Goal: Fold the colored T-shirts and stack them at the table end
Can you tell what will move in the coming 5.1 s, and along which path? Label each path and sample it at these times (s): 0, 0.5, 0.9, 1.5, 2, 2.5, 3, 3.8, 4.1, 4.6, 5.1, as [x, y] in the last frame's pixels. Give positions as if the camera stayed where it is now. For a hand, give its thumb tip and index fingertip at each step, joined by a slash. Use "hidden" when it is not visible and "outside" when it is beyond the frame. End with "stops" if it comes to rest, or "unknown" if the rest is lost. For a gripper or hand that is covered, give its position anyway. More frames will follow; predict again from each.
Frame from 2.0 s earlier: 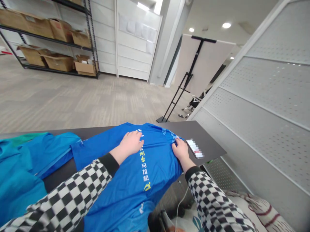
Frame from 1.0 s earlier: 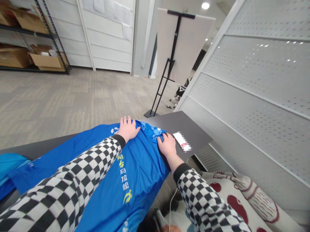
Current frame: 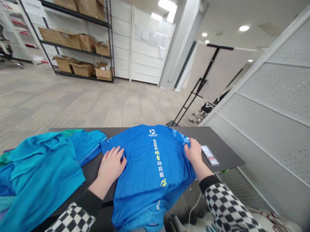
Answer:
left hand: [123, 158]/[125, 150] [114, 175]/[116, 160] [122, 158]/[122, 152] [131, 153]/[127, 141] [132, 147]/[130, 139] [140, 148]/[134, 137] [150, 168]/[144, 150] [148, 168]/[143, 151] [146, 169]/[142, 153] stops
right hand: [185, 145]/[187, 139] [170, 166]/[172, 155] [166, 150]/[170, 140] [171, 144]/[176, 138] [171, 143]/[175, 136] [168, 144]/[173, 138] [156, 165]/[159, 150] [163, 164]/[166, 151] [166, 164]/[170, 151] [198, 147]/[197, 148] [199, 148]/[198, 150]

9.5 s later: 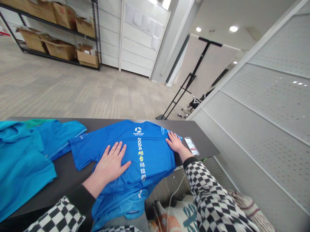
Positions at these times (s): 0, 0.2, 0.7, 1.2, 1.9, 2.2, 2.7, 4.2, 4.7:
left hand: [129, 161]/[126, 145] [129, 161]/[126, 145] [130, 155]/[128, 143] [108, 140]/[104, 130] [107, 180]/[114, 166] [110, 184]/[115, 169] [113, 167]/[115, 153] [113, 168]/[114, 153] unknown
right hand: [166, 139]/[168, 133] [165, 136]/[167, 130] [158, 137]/[159, 129] [158, 134]/[160, 128] [176, 155]/[172, 149] [177, 157]/[174, 150] [175, 159]/[174, 151] [183, 164]/[183, 167] [179, 160]/[176, 158]

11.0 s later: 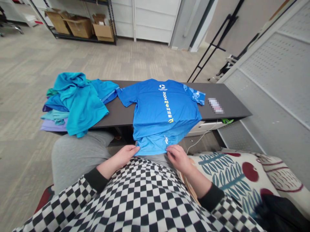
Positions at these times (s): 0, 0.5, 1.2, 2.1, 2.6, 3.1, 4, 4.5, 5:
blue printed marathon T-shirt: [161, 114] [160, 117] [160, 118] [160, 119] [154, 121] [156, 122] [155, 121] [157, 119] [159, 119]
left hand: [141, 148]/[136, 156] [143, 162]/[137, 164] [143, 162]/[140, 163] [142, 161]/[143, 161] [142, 160]/[141, 160] [140, 158]/[139, 159] [124, 92]/[121, 92] [160, 84]/[156, 87] [157, 94]/[156, 89]
right hand: [167, 153]/[164, 152] [170, 166]/[169, 168] [164, 163]/[164, 163] unknown

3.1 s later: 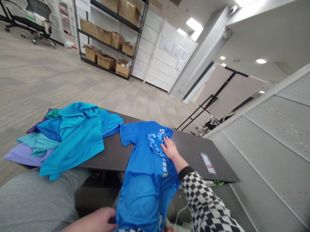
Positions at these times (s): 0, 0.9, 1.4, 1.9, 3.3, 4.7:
blue printed marathon T-shirt: [150, 170] [150, 167] [153, 166] [154, 166] [158, 165] [159, 165]
left hand: [119, 228]/[116, 228] [127, 128]/[124, 127] [163, 131]/[159, 133] [157, 138]/[157, 132] [156, 139]/[154, 131] [158, 142]/[159, 136]
right hand: [162, 143]/[164, 137] [161, 143]/[163, 136] [161, 143]/[163, 136] [164, 145]/[165, 137] [177, 135]/[174, 135] [179, 137]/[176, 135]

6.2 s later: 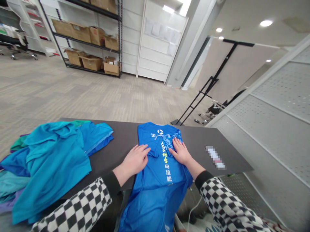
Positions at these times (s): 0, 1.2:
left hand: [145, 155]/[149, 147] [161, 147]/[158, 136]

